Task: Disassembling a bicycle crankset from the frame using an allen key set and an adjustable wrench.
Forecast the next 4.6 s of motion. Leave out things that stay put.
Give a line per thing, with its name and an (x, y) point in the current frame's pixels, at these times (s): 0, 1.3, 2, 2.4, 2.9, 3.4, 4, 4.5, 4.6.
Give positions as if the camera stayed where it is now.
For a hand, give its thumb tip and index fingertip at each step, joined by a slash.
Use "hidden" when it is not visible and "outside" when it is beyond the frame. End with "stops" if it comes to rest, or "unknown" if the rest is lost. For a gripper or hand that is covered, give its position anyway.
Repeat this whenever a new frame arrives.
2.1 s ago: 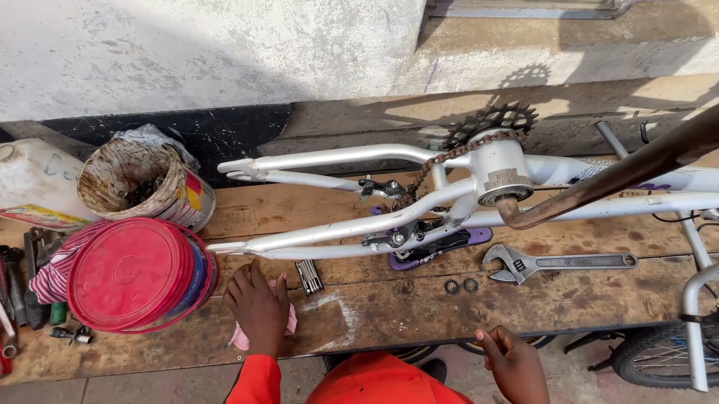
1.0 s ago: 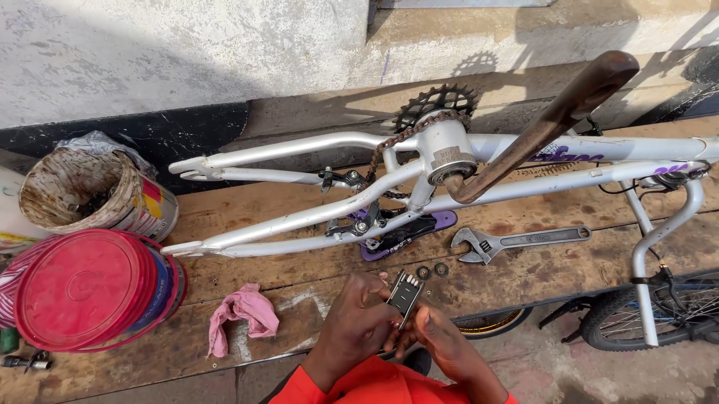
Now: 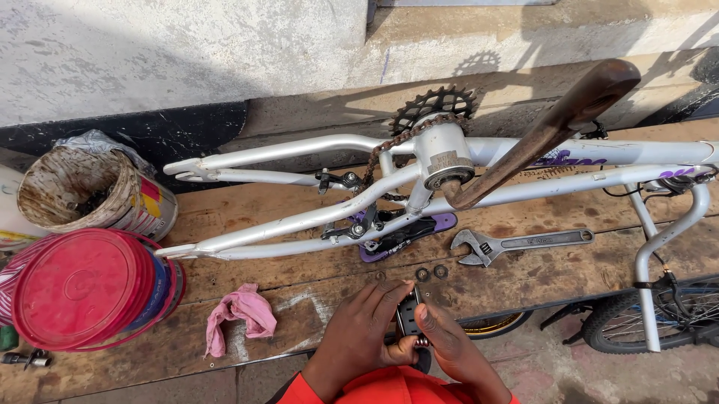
folding allen key set: (410, 318) (410, 319) (400, 318) (396, 314) (391, 302) (406, 306) (389, 300) (387, 300) (390, 308)
left hand: (419, 339)/(409, 283) (387, 292)/(387, 322) (391, 288)/(394, 311) (389, 281)/(384, 313) (382, 279)/(384, 291) (410, 303)/(407, 287) (372, 282)/(381, 290) (354, 283)/(378, 279) (371, 289)/(391, 287)
right hand: (419, 304)/(413, 327) (433, 292)/(397, 344) (405, 320)/(401, 346) (397, 312)/(411, 321) (400, 318)/(395, 311) (407, 308)/(413, 295) (400, 319)/(413, 336) (393, 317)/(393, 315) (393, 308)/(396, 309)

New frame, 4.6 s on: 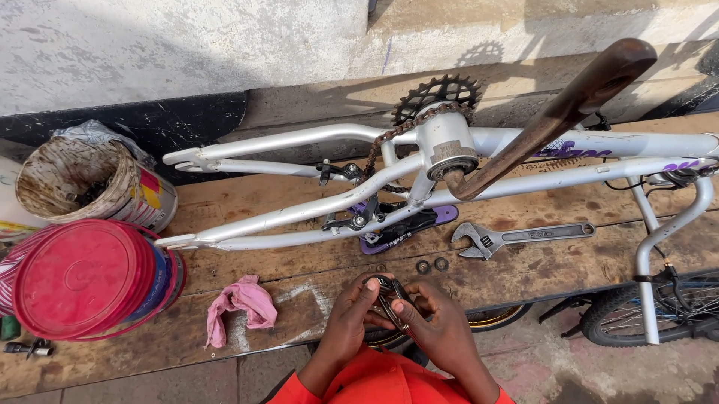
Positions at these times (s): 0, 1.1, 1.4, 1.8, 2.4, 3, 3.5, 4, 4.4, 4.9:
folding allen key set: (392, 301) (388, 309) (402, 305) (404, 312) (393, 302) (410, 305) (422, 304) (414, 298) (424, 333) (425, 315)
left hand: (373, 282)/(392, 279) (374, 270)/(397, 279) (395, 279)/(407, 281) (387, 277)/(402, 280) (384, 277)/(391, 265) (421, 325)/(417, 268) (406, 306)/(415, 307) (413, 308)/(410, 301) (437, 352)/(436, 330) (419, 316)/(396, 282)
right hand: (395, 301)/(398, 302) (392, 309)/(403, 320) (397, 308)/(411, 310) (405, 325)/(402, 315) (412, 315)/(418, 338) (427, 306)/(428, 329) (429, 320)/(422, 319) (439, 303)/(422, 317) (438, 313)/(404, 298) (430, 317)/(415, 283)

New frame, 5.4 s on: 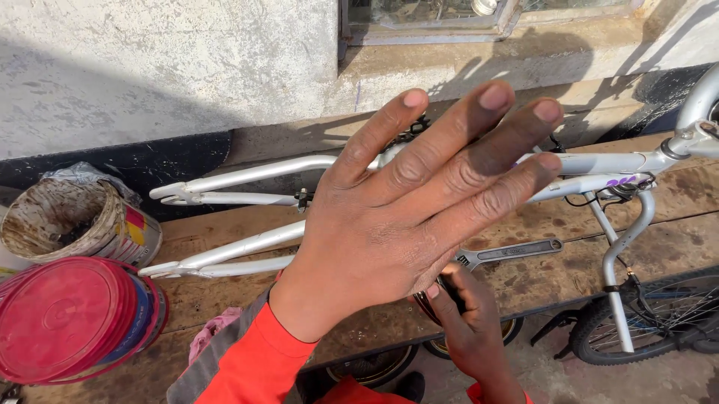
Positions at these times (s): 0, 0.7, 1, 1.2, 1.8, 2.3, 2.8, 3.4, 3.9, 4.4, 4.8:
folding allen key set: (438, 297) (452, 232) (450, 218) (454, 218) (430, 282) (447, 224) (450, 210) (406, 296) (465, 236) (454, 221) (452, 219)
one-piece crankset with chainring: (413, 129) (369, 222) (370, 223) (373, 224) (367, 233) (364, 203) (389, 190) (375, 240) (381, 236) stops
left hand: (492, 194)/(546, 150) (392, 235)/(332, 184) (364, 239)/(326, 218) (339, 236)/(324, 225) (339, 246)/(323, 205) (310, 185)/(346, 143) (358, 151)/(383, 147) (352, 259)/(325, 241) (348, 248)/(344, 248) stops
right hand: (432, 284)/(417, 269) (446, 217)/(440, 230) (435, 204)/(438, 226) (441, 202)/(433, 225) (432, 247)/(418, 267) (438, 210)/(448, 232) (437, 196)/(441, 213) (399, 272)/(406, 297) (444, 221)/(447, 254) (443, 207)/(438, 233) (443, 202)/(442, 228)

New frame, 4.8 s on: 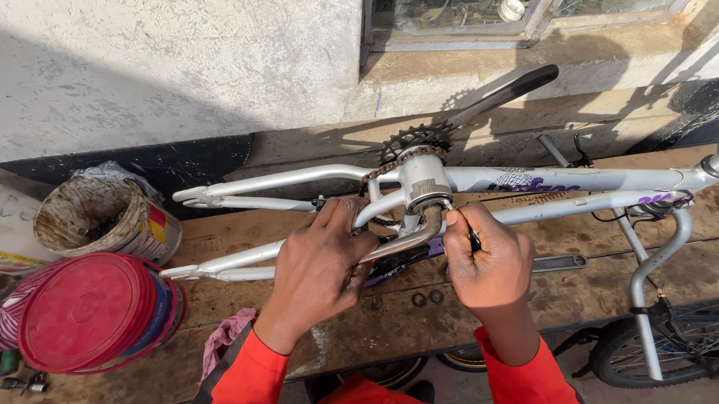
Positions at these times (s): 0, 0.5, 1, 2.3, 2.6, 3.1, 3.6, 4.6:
folding allen key set: (470, 235) (395, 300) (453, 232) (397, 304) (463, 266) (471, 242) (478, 219) (393, 306)
one-piece crankset with chainring: (393, 246) (389, 248) (392, 242) (390, 244) (385, 243) (380, 240) (385, 236) (390, 244)
threaded bearing cone ring: (431, 203) (427, 205) (428, 200) (426, 203) (426, 203) (417, 198) (428, 196) (425, 203)
left hand: (358, 260)/(360, 262) (349, 261)/(360, 258) (353, 277)/(354, 260) (367, 282)/(363, 265) (365, 278)/(366, 257) (365, 277)/(369, 250) (363, 274)/(348, 258) (369, 274)/(356, 265)
right hand: (461, 217)/(458, 243) (388, 272)/(399, 301) (456, 219)/(470, 240) (388, 263)/(385, 291) (455, 250)/(449, 271) (438, 202)/(452, 214) (462, 212)/(465, 206) (384, 308)/(388, 281)

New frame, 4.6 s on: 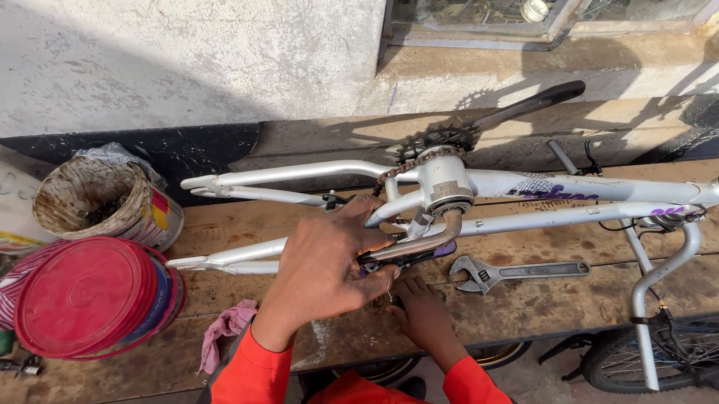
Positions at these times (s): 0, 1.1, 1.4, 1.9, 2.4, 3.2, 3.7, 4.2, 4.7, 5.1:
one-piece crankset with chainring: (411, 247) (398, 237) (406, 236) (412, 241) (405, 242) (409, 242) (407, 244) stops
left hand: (389, 276)/(375, 266) (368, 258)/(354, 256) (378, 260)/(369, 254) (394, 267)/(373, 261) (368, 271)/(360, 262) (377, 265)/(367, 263) (381, 267)/(369, 261) (379, 268)/(369, 261) (379, 271)/(367, 265) (377, 270)/(363, 266)
right hand: (388, 307)/(394, 280) (471, 206)/(450, 255) (450, 205)/(473, 216) (475, 209)/(449, 258) (461, 205)/(428, 240) (470, 208)/(469, 223) (460, 208)/(443, 242) (462, 203)/(446, 253) (445, 214)/(465, 240) (437, 217)/(467, 242)

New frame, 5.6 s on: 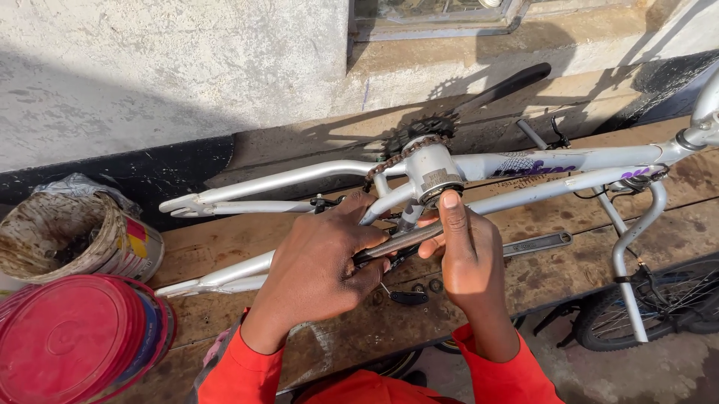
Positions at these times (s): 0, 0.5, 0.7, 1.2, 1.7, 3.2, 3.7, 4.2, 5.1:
left hand: (375, 270)/(371, 265) (374, 268)/(362, 267) (373, 269)/(357, 266) (376, 268)/(369, 263) (369, 267)/(354, 265) (368, 268)/(358, 268) (366, 268)/(350, 265) (364, 267)/(350, 265) (369, 267)/(363, 267)
right hand: (453, 199)/(414, 230) (470, 200)/(411, 234) (440, 203)/(458, 243) (485, 208)/(466, 247) (476, 210)/(442, 237) (485, 213)/(442, 241) (522, 217)/(450, 223) (425, 218)/(463, 231) (496, 212)/(401, 245)

